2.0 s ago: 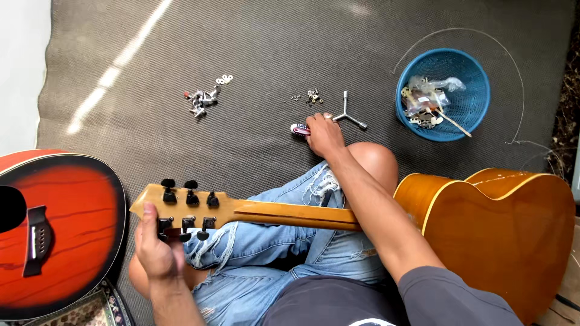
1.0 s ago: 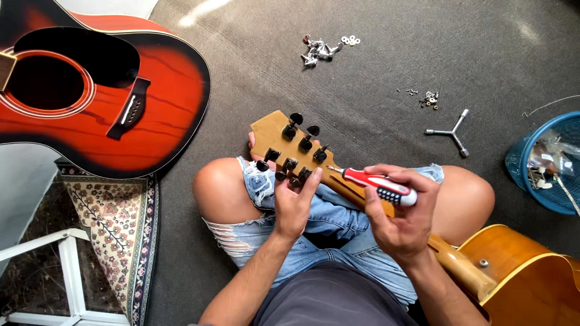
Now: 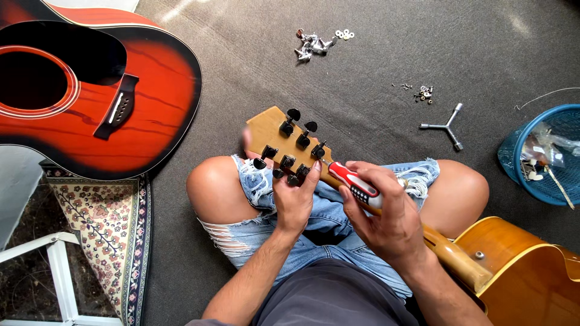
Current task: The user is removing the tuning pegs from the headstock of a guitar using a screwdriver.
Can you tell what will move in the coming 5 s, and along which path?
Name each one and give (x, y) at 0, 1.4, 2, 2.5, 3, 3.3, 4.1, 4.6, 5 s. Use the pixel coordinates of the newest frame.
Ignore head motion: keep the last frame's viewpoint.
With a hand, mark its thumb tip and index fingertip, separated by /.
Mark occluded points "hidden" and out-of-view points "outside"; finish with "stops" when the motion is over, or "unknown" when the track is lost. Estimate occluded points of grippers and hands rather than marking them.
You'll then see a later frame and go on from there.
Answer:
honey-brown acoustic guitar: (469, 270) (476, 272) (478, 271) (477, 271) (479, 273) stops
stars-and-stripes screwdriver: (353, 182) (342, 183) (342, 183) (348, 179) (355, 174) (350, 180) stops
right hand: (337, 189)/(358, 172) (337, 192)/(343, 170) (332, 189)/(345, 175) (333, 185)/(362, 163) (350, 182)/(367, 160) (336, 192)/(364, 163) (344, 188)/(364, 162) (337, 189)/(361, 171) (336, 198)/(363, 164)

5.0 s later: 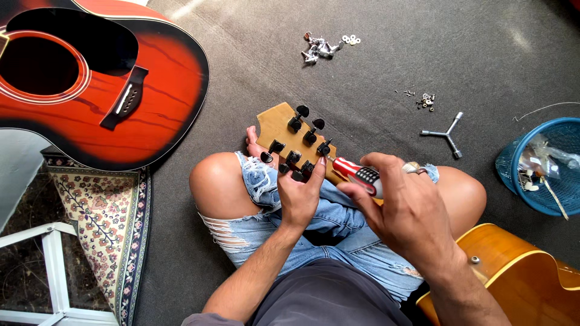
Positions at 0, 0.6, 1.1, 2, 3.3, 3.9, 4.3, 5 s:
honey-brown acoustic guitar: (478, 274) (478, 275) (478, 274) (477, 276) (471, 276) (476, 273) (513, 273) (512, 262)
stars-and-stripes screwdriver: (357, 175) (354, 181) (361, 180) (365, 180) (350, 168) (400, 154) (445, 100) (405, 108)
left hand: (322, 160)/(312, 146) (323, 160)/(310, 145) (323, 160)/(309, 145) (325, 160)/(314, 145) (324, 169)/(307, 141) (326, 168)/(312, 146) (339, 166)/(322, 150) (332, 168)/(326, 146)
right hand: (341, 193)/(370, 160) (344, 196)/(364, 168) (349, 195)/(371, 164) (356, 189)/(372, 169) (326, 158)/(338, 160) (370, 142)/(386, 148) (424, 98)/(436, 98) (397, 105)/(402, 97)

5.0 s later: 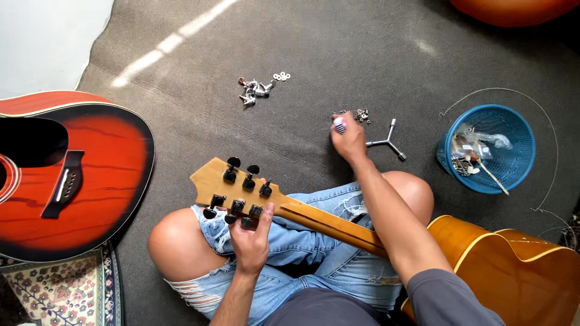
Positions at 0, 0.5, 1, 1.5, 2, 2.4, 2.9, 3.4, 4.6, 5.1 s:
honey-brown acoustic guitar: (444, 258) (446, 265) (441, 271) (422, 278) stops
stars-and-stripes screwdriver: (341, 127) (332, 136) (330, 133) (294, 191) (290, 191) (293, 188) (291, 192) (290, 192) (286, 200) (291, 199)
right hand: (333, 126)/(336, 118) (328, 138)/(333, 129) (314, 136)/(322, 132) (272, 195)/(268, 183) (266, 196)/(261, 185) (269, 192)/(263, 180) (268, 195)/(263, 184) (265, 201)/(264, 187) (266, 205)/(259, 192) (271, 203)/(263, 189)

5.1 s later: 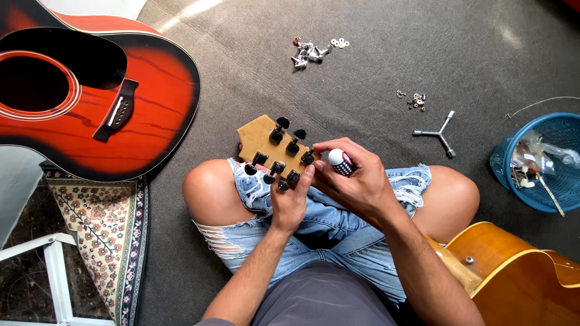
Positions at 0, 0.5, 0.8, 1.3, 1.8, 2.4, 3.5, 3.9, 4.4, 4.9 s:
honey-brown acoustic guitar: (463, 274) (463, 273) (463, 274) (463, 275) (461, 274) (461, 275) (440, 274) (440, 273) (434, 273) (443, 270)
stars-and-stripes screwdriver: (341, 163) (344, 164) (342, 163) (337, 163) (338, 163) (349, 158) (333, 167) (319, 175) (310, 171) (310, 170)
left hand: (316, 169)/(307, 157) (301, 158)/(297, 149) (300, 159)/(298, 150) (300, 157)/(298, 148) (300, 156)/(298, 147) (299, 162)/(297, 150) (295, 156)/(286, 153) (296, 156)/(287, 151) (294, 148)/(288, 169) (297, 151)/(290, 164)
right hand: (318, 163)/(313, 148) (318, 166)/(315, 146) (316, 164)/(314, 145) (312, 162)/(313, 144) (313, 163)/(314, 144) (327, 160)/(330, 139) (329, 170)/(348, 155) (309, 185)/(325, 168) (301, 178)/(316, 164) (304, 181)/(312, 164)

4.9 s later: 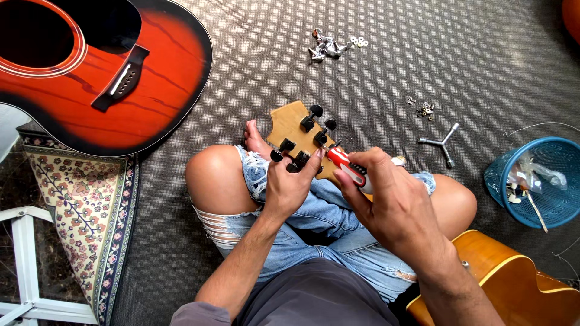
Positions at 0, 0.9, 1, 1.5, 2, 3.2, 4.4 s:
honey-brown acoustic guitar: (469, 279) (480, 277) (479, 276) (483, 276) (479, 277) (472, 282) outside
stars-and-stripes screwdriver: (349, 168) (351, 165) (353, 163) (357, 161) (354, 163) (358, 162) (351, 223)
left hand: (328, 146)/(313, 159) (319, 152)/(317, 151) (319, 153)/(318, 150) (319, 153)/(316, 148) (319, 152)/(318, 151) (320, 150)/(316, 148) (316, 181)/(304, 201)
right hand: (340, 178)/(352, 161) (344, 180)/(362, 158) (346, 174)/(372, 150) (350, 172)/(379, 143) (346, 171)/(365, 150) (352, 169)/(375, 151) (338, 225)/(363, 211)

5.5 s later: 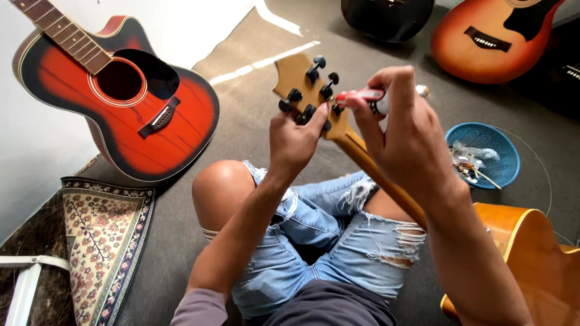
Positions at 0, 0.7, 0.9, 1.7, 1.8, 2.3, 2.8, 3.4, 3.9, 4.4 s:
honey-brown acoustic guitar: (494, 254) (413, 192) (410, 184) (406, 182) (408, 187) (400, 182) (399, 184) (396, 181) (399, 186) (402, 189)
stars-and-stripes screwdriver: (364, 100) (315, 104) (311, 102) (311, 103) (312, 107) (316, 111) (313, 110) (317, 111) stops
left hand: (325, 106)/(325, 99) (280, 118)/(280, 137) (272, 133)/(281, 142) (276, 130)/(288, 124) (278, 137)/(285, 130) (281, 138)/(286, 125) (284, 137)/(290, 128) (282, 134)/(288, 126) (284, 136)/(289, 126) (286, 137)/(290, 130)
right hand: (349, 105)/(374, 91) (310, 109)/(324, 95) (308, 112)/(317, 88) (309, 112)/(319, 91) (309, 118)/(321, 93) (315, 114)/(326, 99) (311, 121)/(320, 99) (317, 120)/(328, 98) (315, 112)/(328, 99) (315, 119)/(329, 98)

